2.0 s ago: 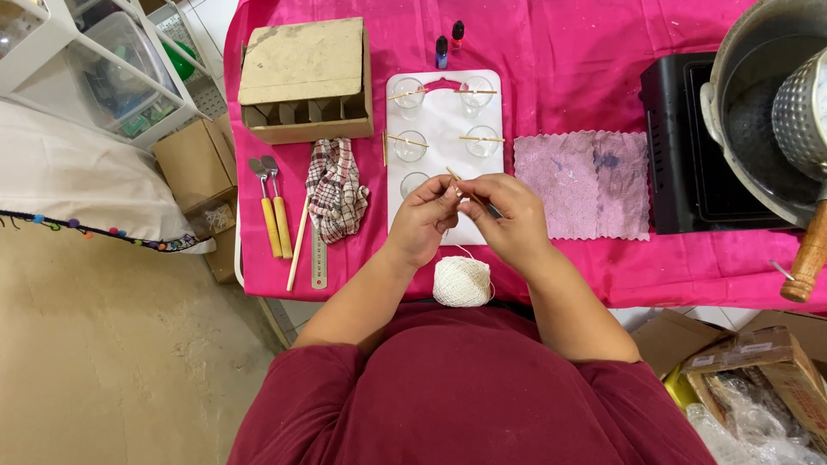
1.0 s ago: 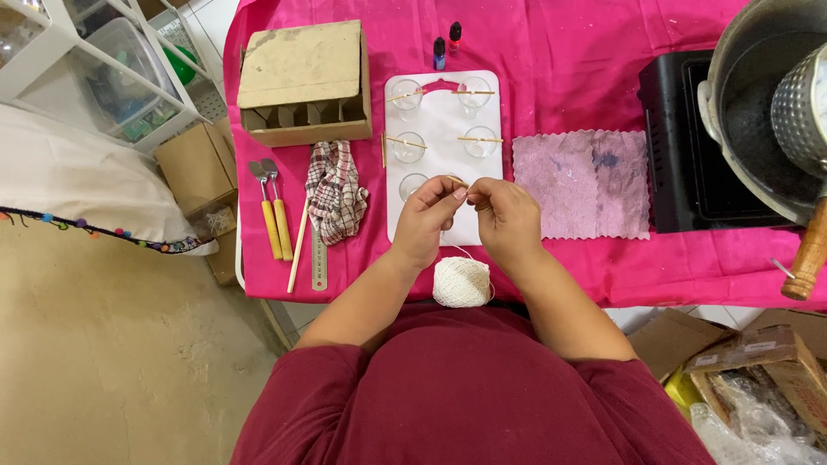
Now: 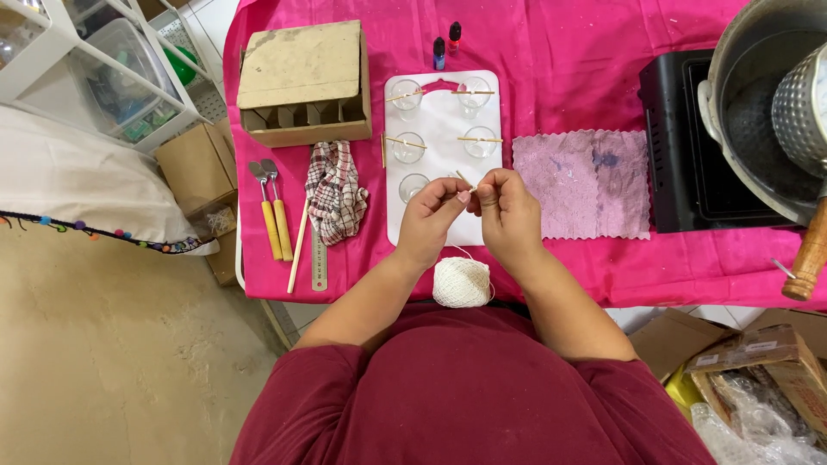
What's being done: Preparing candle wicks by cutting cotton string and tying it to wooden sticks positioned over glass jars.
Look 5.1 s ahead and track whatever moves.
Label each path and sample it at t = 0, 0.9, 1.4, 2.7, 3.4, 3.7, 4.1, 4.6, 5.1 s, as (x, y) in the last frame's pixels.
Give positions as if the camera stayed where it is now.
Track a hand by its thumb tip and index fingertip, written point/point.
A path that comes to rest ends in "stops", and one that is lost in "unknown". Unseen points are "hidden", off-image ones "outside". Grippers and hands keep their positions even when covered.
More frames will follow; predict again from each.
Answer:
thin wooden stick: (468, 185) (465, 189) (464, 181) (462, 192) (463, 197) (467, 200) (467, 208) (464, 212) (470, 198)
left hand: (473, 194)/(476, 187) (458, 188)/(463, 183) (461, 187)/(465, 182) (455, 195)/(457, 195) (455, 203)/(455, 203) (468, 199)/(440, 218) (467, 200)/(441, 229) (462, 202)/(445, 231) (454, 194)/(448, 216)
right hand: (482, 182)/(480, 191) (482, 181)/(480, 189) (463, 194)/(469, 179) (469, 193)/(465, 183) (472, 197)/(476, 203) (470, 200)/(486, 217) (472, 210)/(482, 225) (475, 217)/(480, 228) (491, 201)/(491, 207)

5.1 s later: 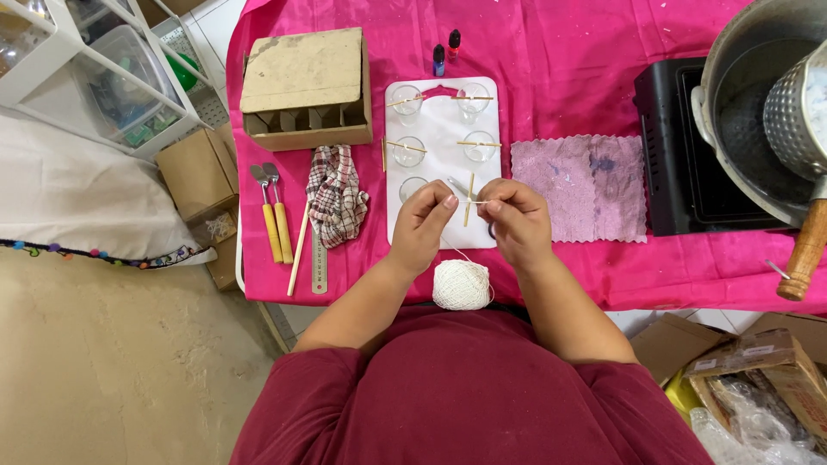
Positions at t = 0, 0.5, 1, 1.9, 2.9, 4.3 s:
left hand: (453, 196)/(447, 218) (453, 191)/(454, 211) (453, 195)/(455, 206) (460, 196)/(468, 202) (469, 204)/(447, 233) (467, 210)/(471, 188)
right hand: (489, 202)/(490, 209) (478, 209)/(491, 181) (468, 203)/(469, 196) (467, 206)/(471, 197) (477, 214)/(478, 224) (485, 192)/(487, 191)

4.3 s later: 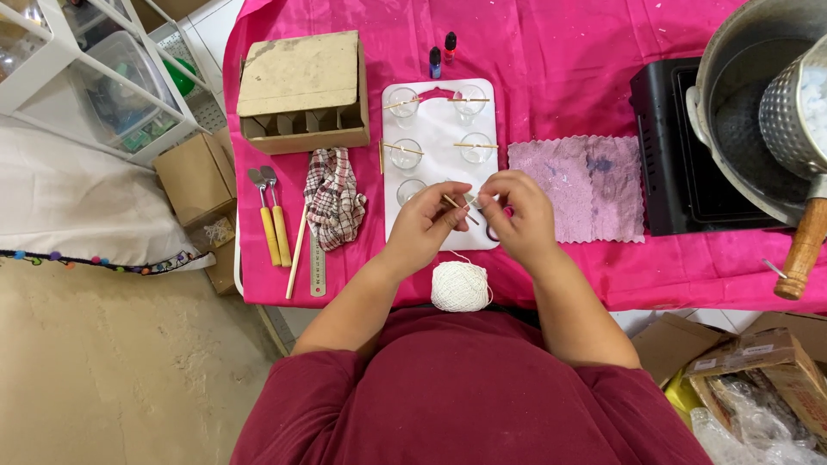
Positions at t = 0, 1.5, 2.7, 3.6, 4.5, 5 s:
thin wooden stick: (461, 209) (455, 204) (462, 208) (475, 211) (440, 200) (417, 204)
white cotton wick string: (465, 205) (457, 204) (465, 205) (474, 208) (461, 198) (425, 201)
black-handled scissors: (478, 207) (484, 231) (481, 236) (542, 214) (506, 186) (460, 177)
left hand: (464, 211)/(468, 189) (459, 203)/(459, 185) (469, 207)/(465, 191) (474, 218)/(461, 207) (438, 206)/(425, 199) (410, 211)/(405, 206)
right hand: (482, 193)/(484, 193) (471, 275)/(471, 233) (467, 280)/(470, 254) (478, 232)/(506, 206) (449, 203)/(467, 182) (427, 202)/(438, 182)

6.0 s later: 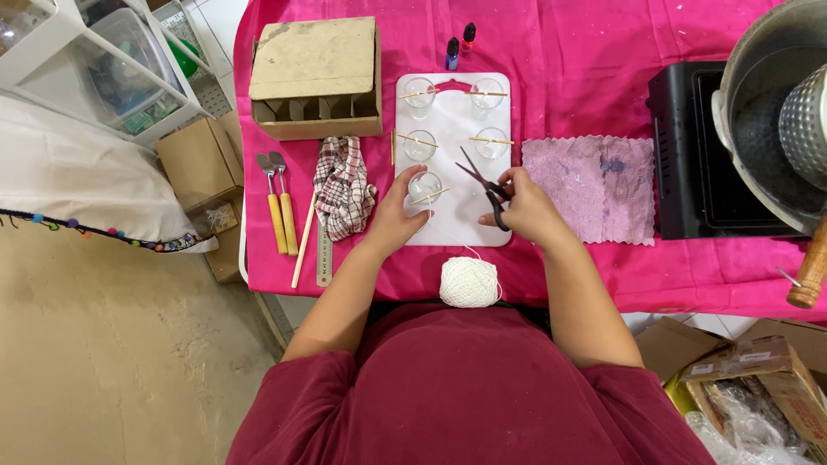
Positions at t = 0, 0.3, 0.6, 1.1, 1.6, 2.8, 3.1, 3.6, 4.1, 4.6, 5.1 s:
thin wooden stick: (430, 196) (430, 200) (430, 202) (440, 205) (442, 203) (445, 206) (446, 206) (449, 203) (453, 203) (454, 209) (458, 208)
white cotton wick string: (430, 198) (431, 202) (431, 205) (440, 206) (444, 206) (448, 206) (448, 207) (451, 208) (454, 211) (457, 214) (459, 215)
black-handled scissors: (487, 186) (503, 186) (480, 197) (478, 203) (488, 202) stops
small clear glass jar: (425, 189) (426, 191) (425, 192) (432, 198) (435, 200) (438, 204) (438, 204) (440, 203) (440, 202) (443, 203) (447, 206)
left hand: (429, 215)/(419, 166) (432, 213)/(418, 168) (433, 216)/(417, 169) (446, 223)/(426, 174) (451, 219)/(439, 193) (451, 222)/(435, 212) (451, 221)/(446, 207) (450, 220)/(447, 205) (450, 219)/(449, 201) (452, 222)/(455, 201) (456, 224)/(461, 204)
right hand: (478, 222)/(501, 187) (488, 224)/(512, 190) (484, 231)/(500, 191) (488, 226)/(490, 187) (451, 233)/(454, 211) (453, 234)/(452, 199) (453, 232)/(452, 198) (448, 231)/(470, 215) (456, 222)/(464, 224) stops

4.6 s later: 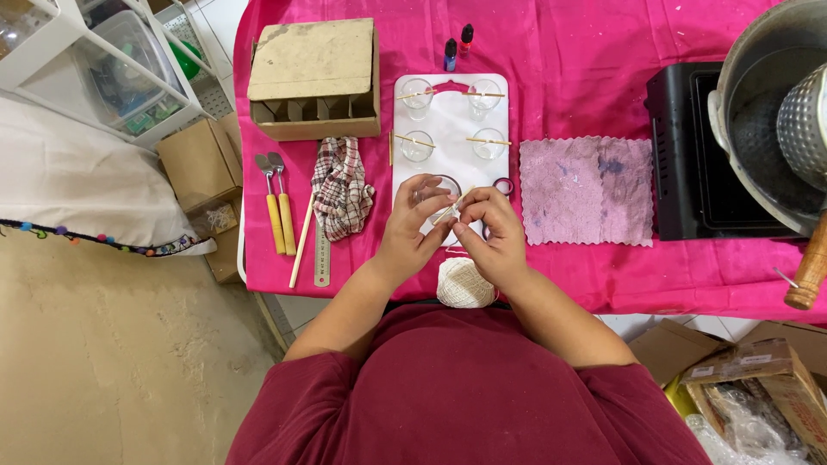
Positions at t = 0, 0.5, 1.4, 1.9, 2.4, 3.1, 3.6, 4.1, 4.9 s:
thin wooden stick: (452, 207) (456, 206) (438, 186) (440, 187) (441, 186) (435, 186) (426, 185) hidden hidden
white cotton wick string: (455, 212) (457, 214) (454, 211) (449, 208) (452, 206) (452, 203) (450, 190) (456, 196) (449, 214)
small clear glass jar: (441, 200) (444, 203) (431, 191) (433, 188) (435, 189) (432, 186) (422, 183) stops
left hand: (451, 220)/(453, 199) (455, 222)/(459, 202) (442, 211)/(439, 185) (443, 208)/(440, 182) (443, 209)/(441, 183) (441, 205)/(437, 183) (436, 204)/(407, 165) (435, 209)/(415, 167) (443, 218)/(440, 178)
right hand: (456, 222)/(463, 225) (455, 223)/(466, 222) (458, 224)/(459, 219) (456, 218)/(456, 215) (462, 221)/(461, 215) (462, 214)/(463, 208) (471, 197)/(473, 193) (469, 202)/(469, 198) (454, 216)/(455, 213)

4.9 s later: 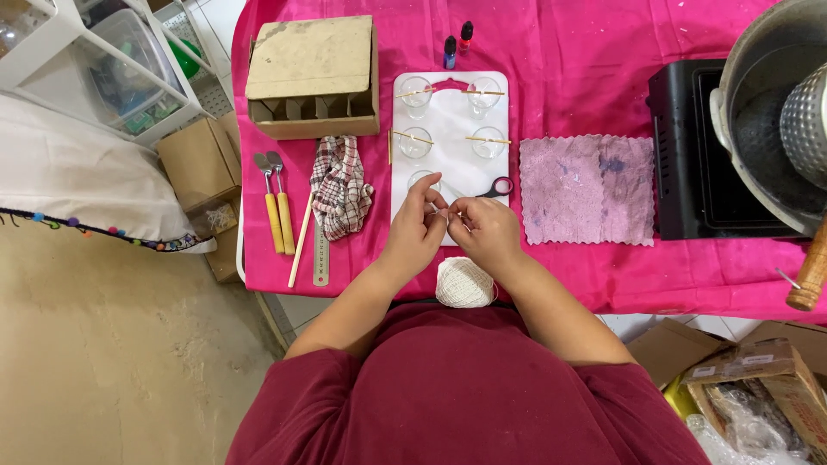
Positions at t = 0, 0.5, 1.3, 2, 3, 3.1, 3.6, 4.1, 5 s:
white cotton wick string: (447, 213) (449, 213) (453, 210) (433, 212) (433, 183) (433, 183) (434, 192) (434, 194) (425, 190)
black-handled scissors: (482, 196) (482, 196) (482, 196) (477, 210) (473, 214) (474, 231) (458, 227) (457, 220) (466, 213)
left hand: (440, 217)/(438, 177) (442, 217)/(435, 180) (435, 221)/(429, 180) (430, 216)/(423, 175) (423, 185)/(413, 145) (421, 184)/(412, 145) (434, 196)/(425, 155) (437, 199)/(427, 160) (433, 190)/(419, 158)
right hand: (452, 215)/(453, 212) (454, 214)/(456, 213) (484, 196)/(479, 192) (505, 220)/(501, 201) (480, 243)/(468, 220) (494, 269)/(472, 243) (457, 257)/(448, 239) (450, 255)/(452, 223) (455, 254)/(459, 217)

